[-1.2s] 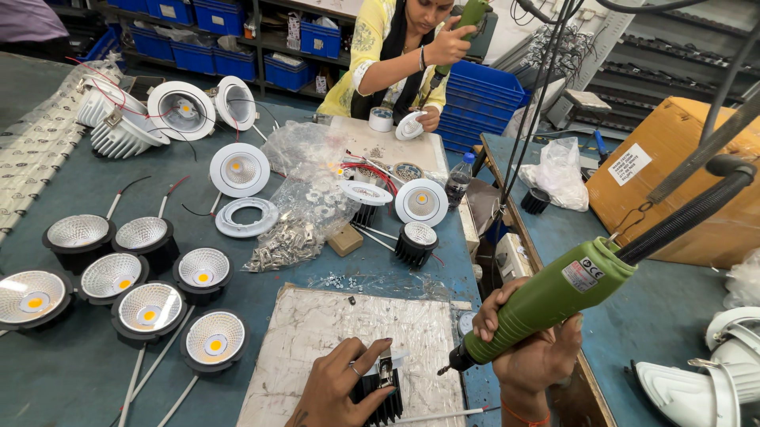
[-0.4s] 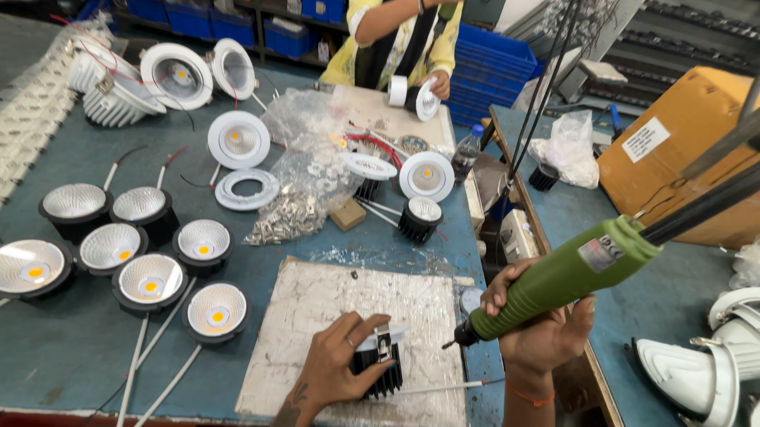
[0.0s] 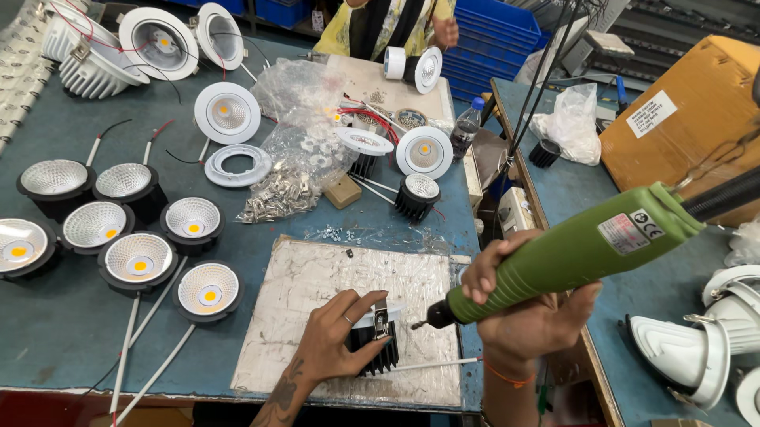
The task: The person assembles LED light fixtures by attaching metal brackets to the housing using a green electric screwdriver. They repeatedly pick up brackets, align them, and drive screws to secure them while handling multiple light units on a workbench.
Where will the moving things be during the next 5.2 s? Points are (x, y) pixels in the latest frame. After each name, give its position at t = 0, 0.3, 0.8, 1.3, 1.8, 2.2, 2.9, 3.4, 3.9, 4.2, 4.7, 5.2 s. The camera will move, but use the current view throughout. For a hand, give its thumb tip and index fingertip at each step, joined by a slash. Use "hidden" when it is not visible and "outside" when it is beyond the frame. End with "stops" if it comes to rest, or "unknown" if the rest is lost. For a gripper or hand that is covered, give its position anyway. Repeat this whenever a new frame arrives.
green electric screwdriver: (558, 256) (511, 249) (489, 203) (466, 190) (474, 196) (489, 208) (611, 252) (636, 205) stops
black finned LED fixture with white rim: (373, 342) (373, 338) (367, 314) (367, 313) (371, 314) (373, 317) (380, 342) (373, 337) stops
small metal bracket: (381, 321) (384, 317) (374, 285) (375, 285) (376, 287) (377, 288) (386, 317) (419, 307) (409, 283) (403, 271) (395, 253) (394, 257)
left hand: (385, 340)/(381, 292) (387, 336)/(382, 286) (380, 303)/(372, 254) (381, 303)/(374, 253) (384, 303)/(377, 254) (385, 305)/(379, 257) (395, 336)/(389, 290) (409, 327)/(425, 284) (413, 270)/(413, 264) (408, 256)/(411, 253) (389, 263)/(394, 239) (391, 264)/(394, 243)
right hand: (606, 286)/(506, 266) (561, 280)/(463, 251) (539, 240)/(445, 214) (517, 229)/(427, 210) (512, 227)/(422, 212) (513, 232)/(424, 219) (595, 260)/(559, 214) (459, 307)/(432, 292) (431, 243)/(407, 232) (418, 236)/(395, 231) (420, 235)/(400, 232) (398, 248)/(389, 241)

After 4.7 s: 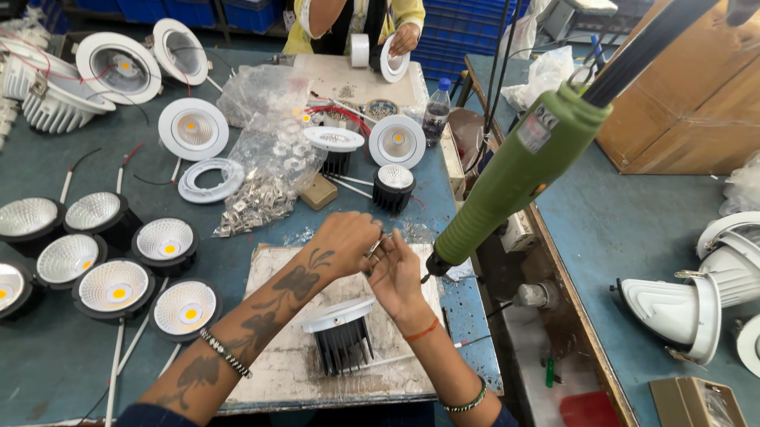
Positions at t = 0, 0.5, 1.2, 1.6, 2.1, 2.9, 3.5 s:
black finned LED fixture with white rim: (341, 336) (341, 336) (341, 336) (341, 336) (329, 333) (377, 273) (437, 248)
small metal bracket: (374, 251) (373, 256) (329, 255) (312, 272) (295, 282) stops
left hand: (367, 263)/(370, 239) (369, 264)/(370, 242) (335, 268)/(335, 232) (315, 285)/(309, 244) (302, 292)/(292, 256) (307, 288)/(298, 252) (414, 211)/(388, 163)
right hand: (396, 231)/(376, 230) (374, 247)/(365, 240) (387, 264)/(376, 258) (387, 271)/(371, 260) (337, 357)/(378, 273) (376, 296)/(411, 256) (422, 271)/(455, 247)

